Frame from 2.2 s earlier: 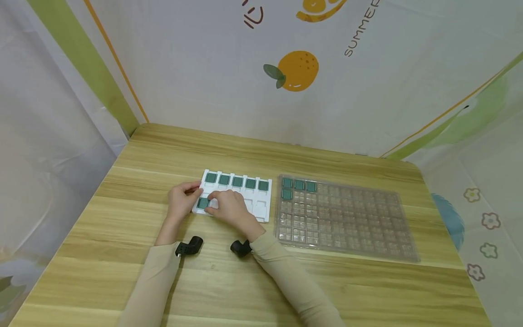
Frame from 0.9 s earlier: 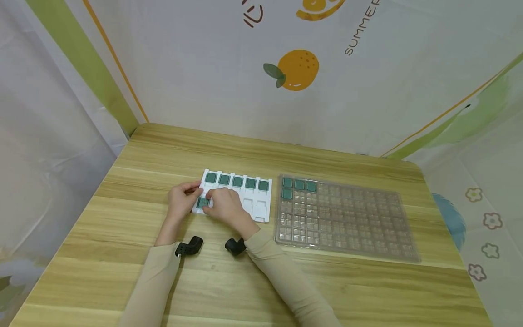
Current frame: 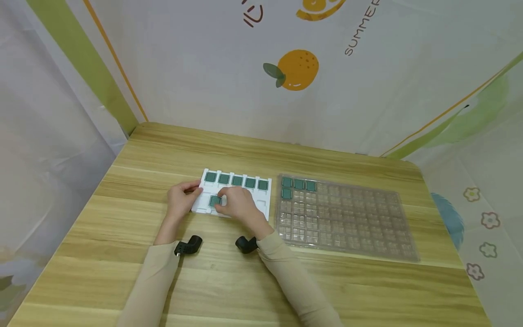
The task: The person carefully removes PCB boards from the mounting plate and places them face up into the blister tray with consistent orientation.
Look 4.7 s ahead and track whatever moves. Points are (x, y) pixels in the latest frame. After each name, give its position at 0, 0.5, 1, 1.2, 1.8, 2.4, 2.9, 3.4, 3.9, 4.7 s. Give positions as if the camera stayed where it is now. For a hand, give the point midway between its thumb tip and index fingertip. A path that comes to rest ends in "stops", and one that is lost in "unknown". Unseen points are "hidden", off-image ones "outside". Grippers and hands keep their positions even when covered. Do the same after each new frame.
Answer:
small green square PCB: (215, 201) (226, 200) (241, 197) (247, 197) (267, 195) (288, 192) (298, 193) stops
right hand: (212, 202) (223, 200) (238, 199) (245, 198) (264, 196) (286, 194) (295, 195) (297, 196) (297, 196) (293, 194)

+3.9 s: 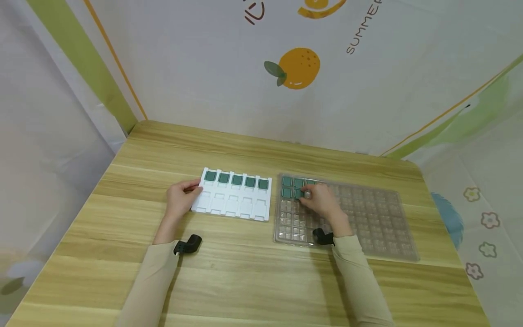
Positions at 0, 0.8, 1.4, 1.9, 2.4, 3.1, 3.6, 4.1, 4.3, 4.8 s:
small green square PCB: (263, 183) (263, 183) (263, 183) (263, 183) (264, 183) (264, 183) (268, 184) (276, 186) (281, 187) (292, 189)
right hand: (297, 196) (293, 193) (275, 187) (267, 186) (261, 184) (261, 184) (265, 185) (271, 187) (276, 188) (288, 190)

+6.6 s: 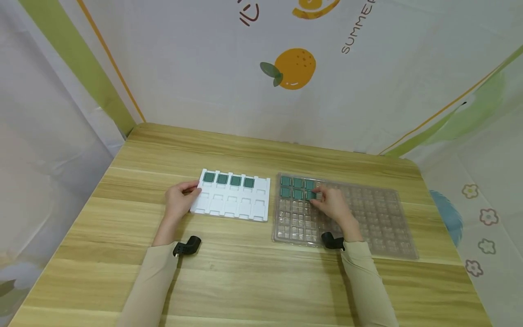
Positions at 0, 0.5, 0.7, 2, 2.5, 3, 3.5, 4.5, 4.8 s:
right hand: (308, 197) (307, 195) (304, 194) (274, 189) (262, 188) (253, 186) (248, 183) stops

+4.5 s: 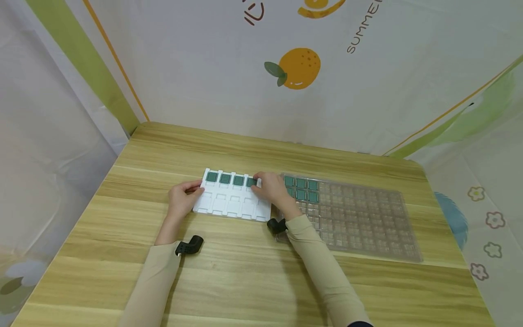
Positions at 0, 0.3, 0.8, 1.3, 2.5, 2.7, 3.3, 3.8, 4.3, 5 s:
small green square PCB: (252, 182) (251, 182) (252, 181) (261, 184) (285, 198) (286, 200) (288, 204) stops
right hand: (249, 182) (249, 182) (249, 182) (258, 185) (281, 199) (284, 202) (285, 205) (285, 205) (285, 204) (273, 196)

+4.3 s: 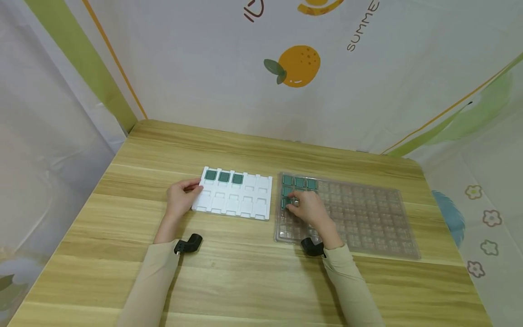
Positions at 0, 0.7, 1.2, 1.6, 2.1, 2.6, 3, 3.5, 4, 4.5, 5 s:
small green square PCB: (237, 179) (237, 179) (237, 179) (237, 179) (237, 179) (237, 179) (238, 179) (237, 179) (240, 178) (245, 181) (253, 186)
right hand: (284, 202) (272, 195) (260, 189) (250, 184) (242, 183) (237, 180) (235, 179) (235, 179) (236, 178) (242, 182) (250, 187)

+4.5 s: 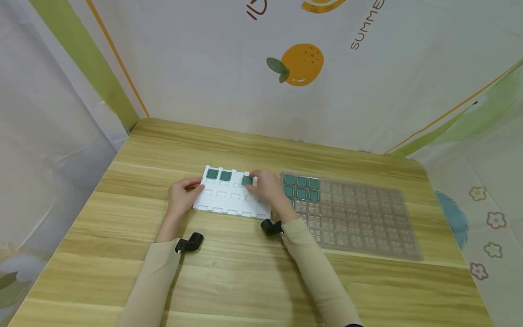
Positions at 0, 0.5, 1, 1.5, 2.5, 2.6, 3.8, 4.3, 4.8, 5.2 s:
small green square PCB: (247, 181) (255, 185) (266, 190) (275, 193) (295, 202) (296, 202) (301, 204) (301, 205) (302, 204) hidden
right hand: (244, 181) (252, 187) (262, 191) (272, 194) (292, 203) (293, 203) (300, 206) (300, 205) (292, 200) (283, 198)

